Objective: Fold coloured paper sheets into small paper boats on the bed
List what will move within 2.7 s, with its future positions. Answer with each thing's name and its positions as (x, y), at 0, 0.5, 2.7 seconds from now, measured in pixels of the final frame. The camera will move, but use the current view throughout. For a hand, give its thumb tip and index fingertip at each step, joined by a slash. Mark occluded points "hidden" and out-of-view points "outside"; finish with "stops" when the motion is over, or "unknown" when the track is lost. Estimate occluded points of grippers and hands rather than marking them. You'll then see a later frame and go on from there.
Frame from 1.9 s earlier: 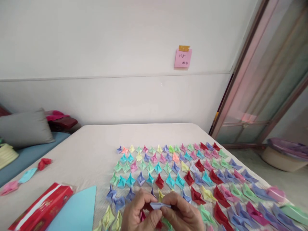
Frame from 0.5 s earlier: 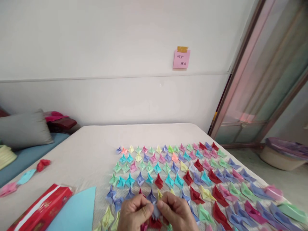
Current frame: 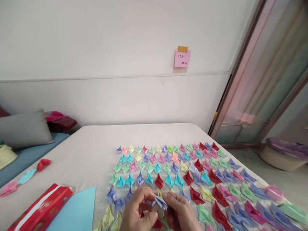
lavender paper boat: (159, 204) (156, 196) hidden
left hand: (157, 210)/(156, 200) (150, 198)/(152, 202) (61, 188)/(57, 188)
right hand: (161, 191)/(167, 207) (164, 195)/(163, 201) unknown

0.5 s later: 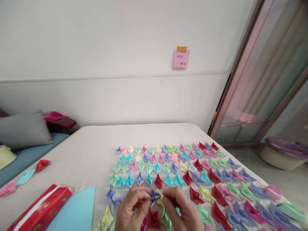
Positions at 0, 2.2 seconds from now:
left hand: (149, 198)/(151, 202) (60, 189)/(55, 189)

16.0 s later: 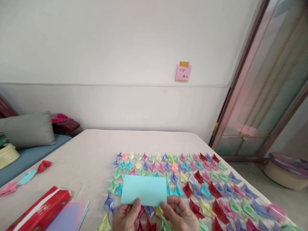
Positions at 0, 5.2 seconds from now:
light blue paper sheet: (144, 191) (158, 208)
left hand: (143, 198)/(137, 198) (153, 219)/(157, 204)
right hand: (162, 199)/(167, 202) (160, 221)/(156, 201)

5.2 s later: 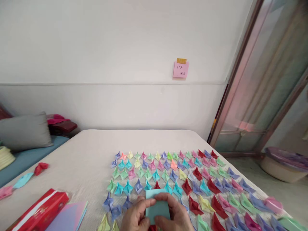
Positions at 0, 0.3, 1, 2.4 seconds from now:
light blue paper sheet: (157, 206) (156, 206) (155, 203) (151, 201)
right hand: (159, 219)/(155, 200) (162, 222)/(154, 200) (165, 218)/(157, 198) (165, 211)/(157, 187)

